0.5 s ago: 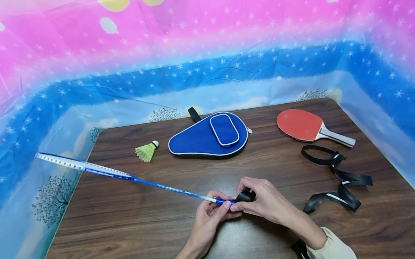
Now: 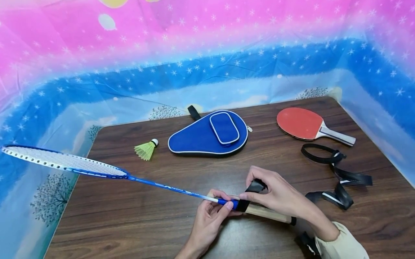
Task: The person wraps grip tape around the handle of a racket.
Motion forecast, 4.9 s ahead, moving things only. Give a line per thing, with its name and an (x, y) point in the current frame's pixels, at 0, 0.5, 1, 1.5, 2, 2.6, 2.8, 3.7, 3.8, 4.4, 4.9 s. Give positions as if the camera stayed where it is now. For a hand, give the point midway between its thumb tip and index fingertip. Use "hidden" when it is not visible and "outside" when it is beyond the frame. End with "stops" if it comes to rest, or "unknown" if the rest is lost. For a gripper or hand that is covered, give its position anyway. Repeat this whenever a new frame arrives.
blue and white badminton racket: (143, 181) (138, 185) (140, 185) (135, 190) (135, 191) (138, 187) (138, 186) (135, 182) (135, 186) (134, 199) (127, 205)
left hand: (225, 199) (226, 199) (226, 199) (225, 199) (225, 200) (225, 201) (224, 200) (221, 191) (221, 192) (221, 193) (224, 195)
right hand: (239, 190) (235, 187) (237, 186) (235, 186) (234, 187) (232, 190) (230, 194) (231, 190) (230, 190) (228, 195) (228, 195)

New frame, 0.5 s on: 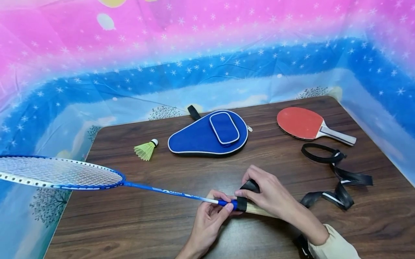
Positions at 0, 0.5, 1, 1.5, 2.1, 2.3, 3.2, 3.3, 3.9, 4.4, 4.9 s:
blue and white badminton racket: (138, 186) (140, 186) (134, 191) (134, 192) (137, 188) (137, 187) (134, 183) (135, 187) (133, 200) (127, 206) (129, 204)
left hand: (226, 200) (226, 199) (225, 199) (225, 201) (225, 202) (224, 201) (221, 191) (221, 192) (221, 193) (224, 196) (225, 196)
right hand: (235, 187) (237, 186) (235, 186) (235, 188) (232, 191) (230, 194) (231, 190) (231, 190) (228, 196) (228, 195) (236, 197)

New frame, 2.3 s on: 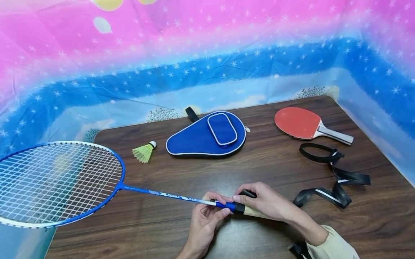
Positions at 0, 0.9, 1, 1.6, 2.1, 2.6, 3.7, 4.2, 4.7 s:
blue and white badminton racket: (136, 189) (132, 185) (133, 190) (132, 202) (125, 208) (127, 206) (129, 172) (129, 147) (137, 143)
black grip tape strip: (329, 197) (327, 195) (326, 195) (325, 197) (326, 197) (327, 197) (325, 199) (319, 196) (316, 193)
left hand: (223, 202) (219, 192) (219, 193) (220, 195) (222, 197) (223, 197) (218, 184) (211, 175) (214, 177)
right hand: (229, 195) (229, 192) (229, 191) (226, 197) (226, 196) (234, 198) (229, 181) (219, 173) (223, 176)

